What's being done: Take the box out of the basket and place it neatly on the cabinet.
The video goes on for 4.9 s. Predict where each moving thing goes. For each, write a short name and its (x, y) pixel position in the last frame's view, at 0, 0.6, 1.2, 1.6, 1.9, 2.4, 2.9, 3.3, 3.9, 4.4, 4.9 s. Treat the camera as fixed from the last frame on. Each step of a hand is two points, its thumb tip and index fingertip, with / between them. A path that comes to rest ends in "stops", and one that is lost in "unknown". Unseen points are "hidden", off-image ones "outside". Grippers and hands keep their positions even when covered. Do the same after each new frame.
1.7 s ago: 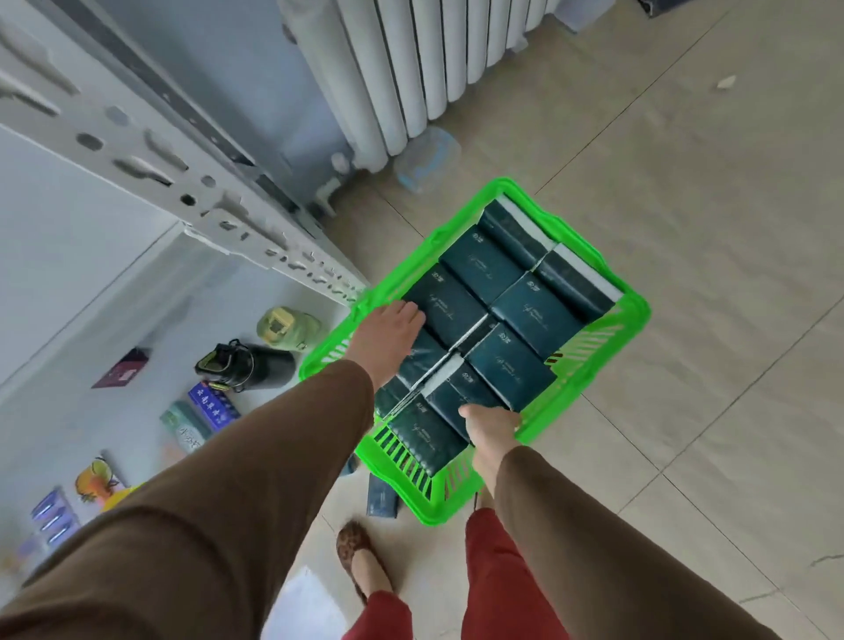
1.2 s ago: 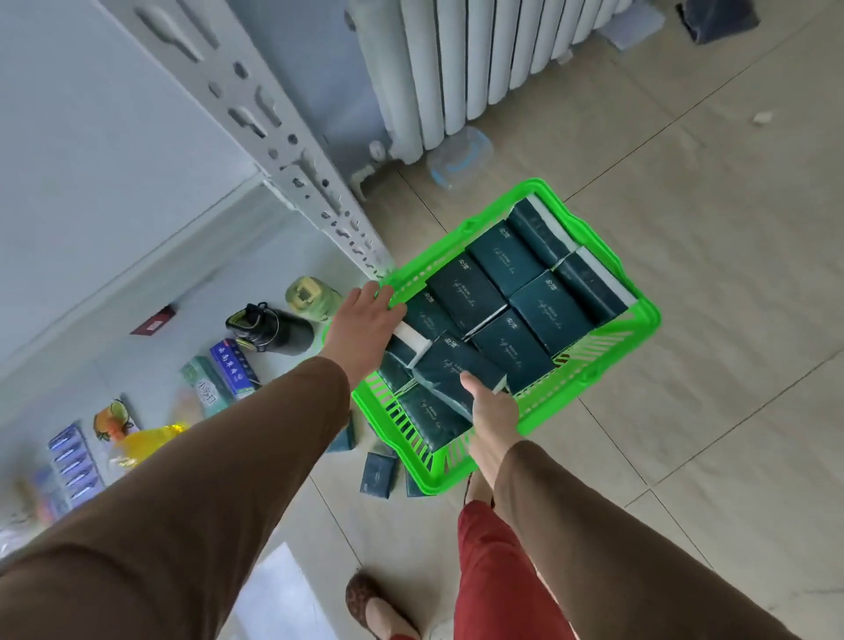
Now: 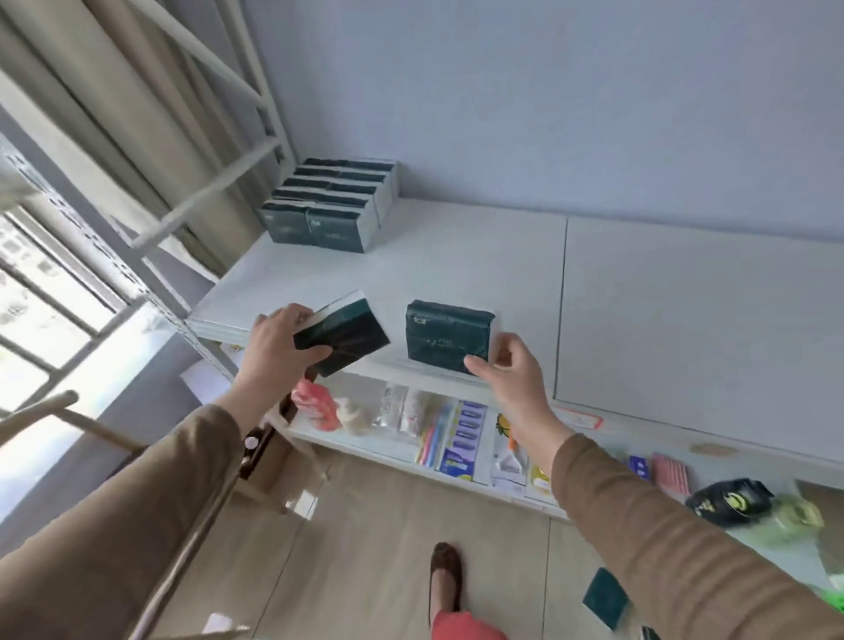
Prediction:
dark green tissue pack: (342, 334) (275, 246) (285, 235) stops
dark green tissue pack: (450, 337) (331, 250) stops
dark green tissue pack: outside outside outside outside outside outside outside outside outside outside (593, 408)
dark green tissue pack: outside outside outside outside outside outside outside outside outside outside (719, 449)
left hand: (326, 347)/(312, 319) (259, 251)/(257, 233) (272, 241)/(271, 211) (365, 264)/(376, 227) (508, 364)/(533, 329) outside outside outside outside outside (571, 420)/(548, 386)
right hand: (468, 361)/(484, 354) (350, 266)/(364, 258) (342, 261)/(361, 251) (423, 287)/(439, 271) (569, 407)/(592, 388) outside outside outside outside outside (733, 462)/(743, 437)

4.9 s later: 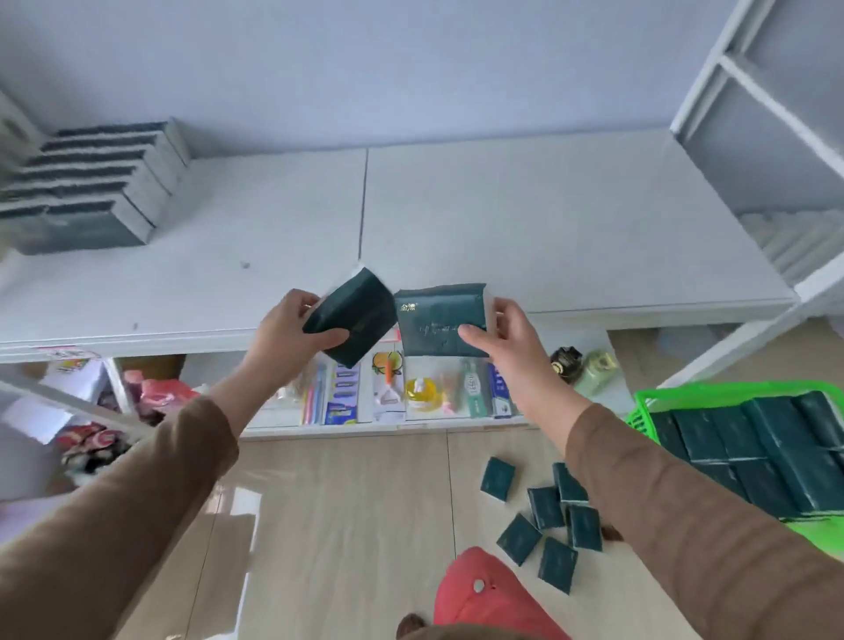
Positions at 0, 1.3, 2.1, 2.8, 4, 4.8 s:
dark green tissue pack: (351, 317) (206, 136) stops
dark green tissue pack: (443, 321) (262, 139) (259, 132) stops
dark green tissue pack: (778, 422) (778, 422) (778, 422) (778, 422) (794, 442) (684, 392)
dark green tissue pack: (811, 478) (811, 478) (811, 478) (811, 478) (819, 485) (771, 413)
left hand: (343, 333)/(323, 309) (187, 143)/(179, 118) (316, 172)/(317, 154) (651, 383)/(662, 365) (784, 422)/(799, 419) (683, 405)/(668, 377)
right hand: (458, 328)/(474, 307) (274, 154)/(289, 148) (368, 191)/(377, 176) (710, 437)/(714, 424) (813, 493)/(810, 504) (794, 424)/(794, 432)

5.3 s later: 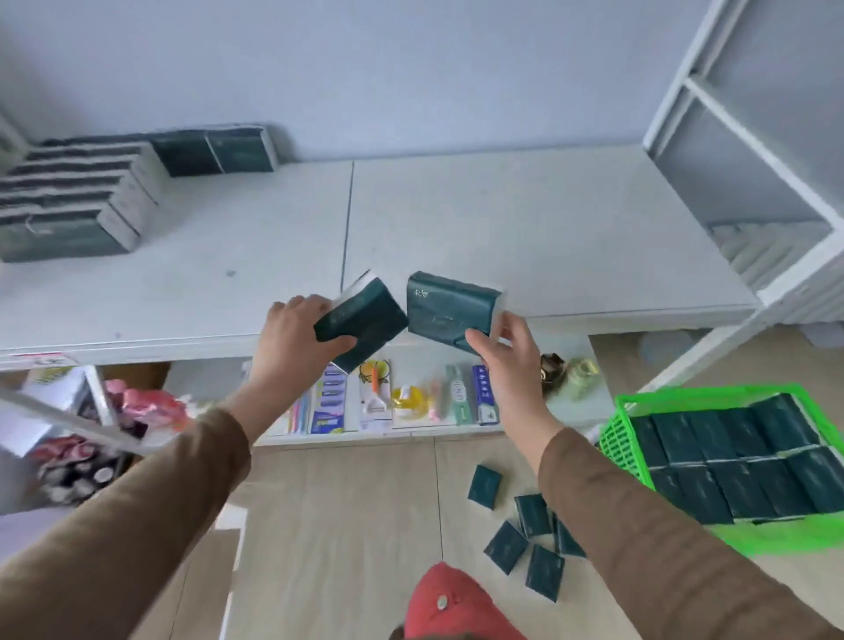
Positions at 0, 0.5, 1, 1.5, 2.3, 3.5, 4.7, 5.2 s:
dark green tissue pack: (361, 321) (215, 213) (186, 154) (177, 147) hidden hidden hidden (176, 160)
dark green tissue pack: (454, 311) (293, 200) (233, 152) (234, 155) hidden hidden hidden (239, 160)
dark green tissue pack: (786, 422) (786, 422) (786, 422) (786, 422) (786, 422) (786, 422) (661, 384) (347, 330)
dark green tissue pack: (820, 478) (820, 478) (820, 478) (820, 478) (820, 478) (820, 478) (754, 417) (437, 333)
left hand: (348, 338)/(332, 314) (212, 235)/(199, 213) (184, 173)/(181, 150) (174, 170)/(168, 141) (484, 319)/(499, 296) (798, 421)/(818, 403) (655, 391)/(642, 368) (334, 350)/(318, 327)
right hand: (470, 333)/(482, 322) (322, 228)/(337, 225) (263, 177)/(276, 166) (256, 173)/(275, 162) (516, 355)/(527, 339) outside (796, 429)/(813, 419) (458, 351)/(475, 333)

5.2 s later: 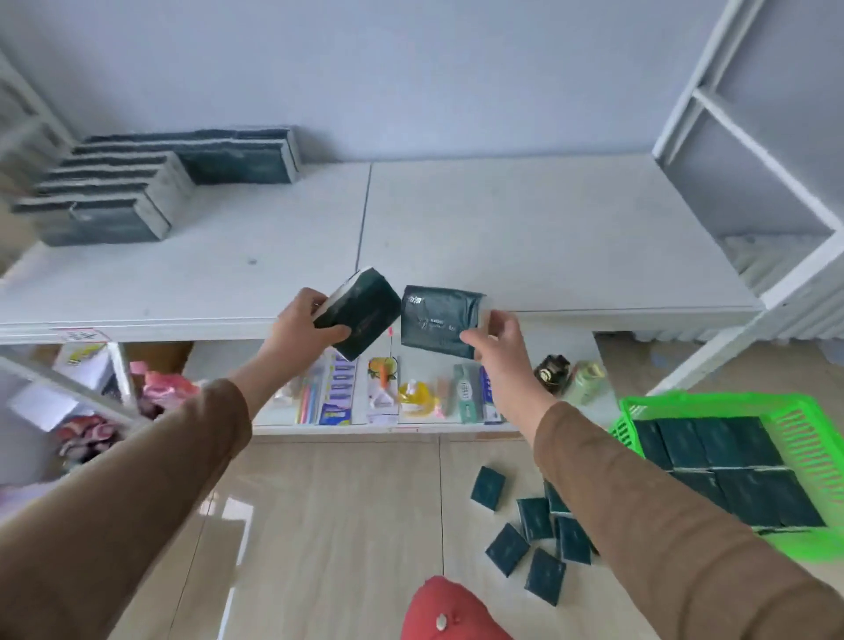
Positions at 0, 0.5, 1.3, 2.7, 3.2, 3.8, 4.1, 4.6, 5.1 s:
dark green tissue pack: (357, 313) (241, 205) (205, 167) hidden hidden hidden hidden hidden (198, 165)
dark green tissue pack: (443, 321) (332, 206) (266, 177) hidden hidden hidden hidden hidden (255, 163)
dark green tissue pack: hidden hidden hidden (658, 444) (658, 444) (655, 462) (678, 455) (586, 389) (301, 274)
dark green tissue pack: hidden hidden hidden hidden (695, 491) (664, 500) (672, 503) (651, 432) (385, 281)
left hand: (345, 330)/(331, 308) (228, 213)/(218, 196) (192, 172)/(186, 152) (620, 388)/(636, 369) (672, 429)/(684, 417) (643, 444)/(655, 441) (655, 430)/(662, 433) (569, 394)/(560, 369) (289, 286)/(272, 267)
right hand: (461, 335)/(479, 320) (350, 212)/(355, 196) (275, 184)/(288, 175) (658, 440)/(672, 427) (711, 516)/(724, 509) (667, 524)/(692, 516) (682, 522)/(696, 519) (655, 441)/(668, 437) (385, 305)/(423, 279)

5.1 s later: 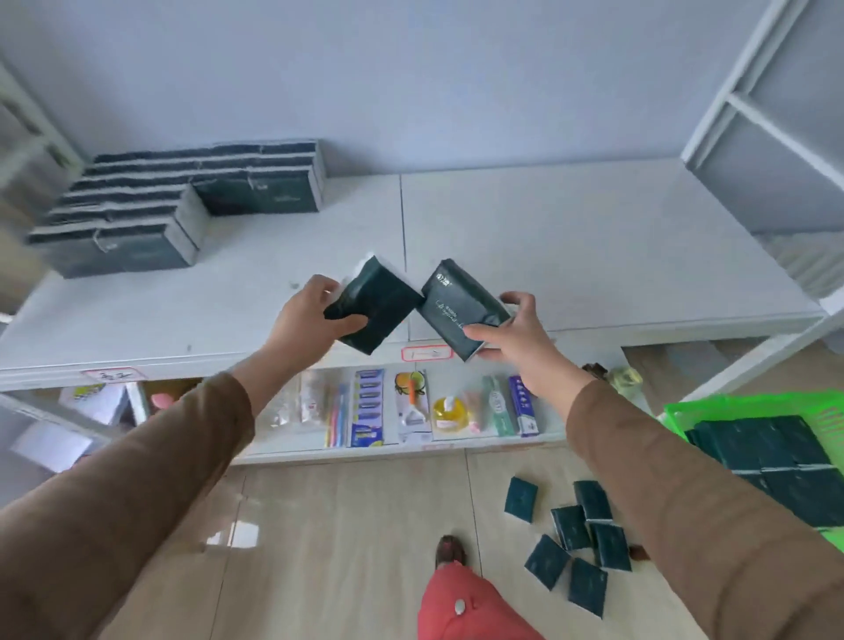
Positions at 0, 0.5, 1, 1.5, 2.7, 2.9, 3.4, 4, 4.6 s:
dark green tissue pack: (373, 305) (241, 214) (220, 197) (216, 185) stops
dark green tissue pack: (463, 309) (318, 206) (283, 202) (283, 195) stops
dark green tissue pack: (732, 450) (732, 450) (732, 450) (732, 450) (732, 450) (732, 450) (732, 450) (748, 461) (637, 419)
dark green tissue pack: (765, 504) (765, 504) (765, 504) (765, 504) (765, 504) (765, 504) (765, 504) (764, 502) (738, 445)
left hand: (362, 319)/(340, 298) (229, 224)/(217, 200) (215, 210)/(203, 182) (246, 212)/(239, 179) (735, 435)/(744, 414) (761, 443)/(768, 425) (740, 440)/(750, 439) (721, 446)/(727, 443) (616, 427)/(600, 398)
right hand: (463, 334)/(496, 303) (328, 222)/(348, 211) (300, 213)/(316, 201) (321, 229)/(337, 216) (799, 495)/(816, 484) (819, 505)/(842, 504) (784, 520)/(788, 514) (768, 528)/(782, 522) (740, 453)/(759, 443)

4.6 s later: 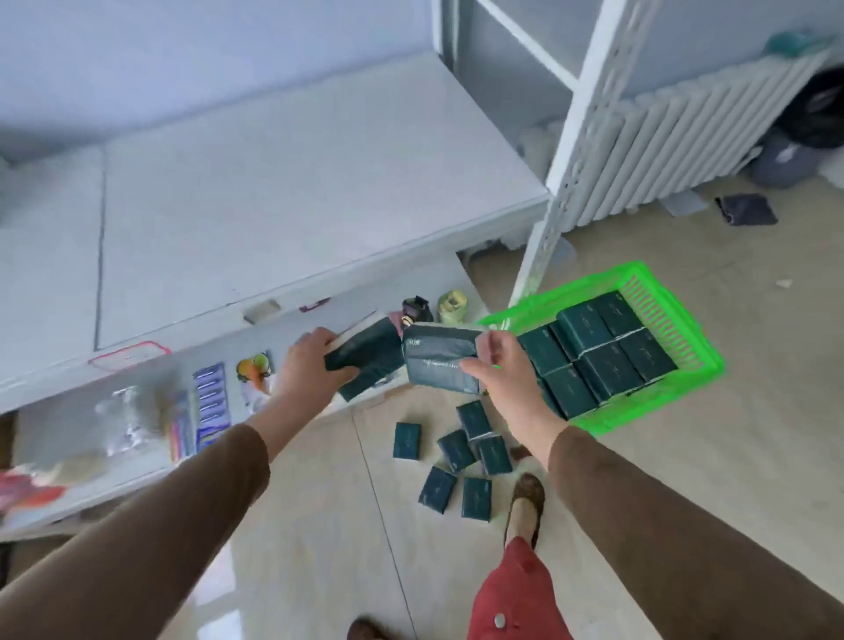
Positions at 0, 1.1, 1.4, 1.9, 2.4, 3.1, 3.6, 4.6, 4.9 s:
dark green tissue pack: (365, 356) outside outside outside outside stops
dark green tissue pack: (444, 358) outside outside outside outside stops
dark green tissue pack: (584, 327) (584, 327) (584, 327) (584, 327) (584, 327) (584, 327) (584, 327) (587, 341) (546, 321)
dark green tissue pack: (609, 371) (609, 371) (609, 371) (609, 371) (609, 371) (609, 371) (609, 371) (610, 364) (592, 342)
left hand: (355, 369)/(338, 344) outside outside outside (70, 293)/(76, 254) (438, 359)/(449, 328) (557, 330)/(567, 311) (569, 339)/(573, 327) (534, 334)/(523, 316)
right hand: (459, 363)/(476, 348) outside outside outside (127, 302)/(143, 278) (508, 399)/(521, 380) (618, 373)/(639, 365) (611, 384)/(628, 377) (600, 364)/(611, 342)

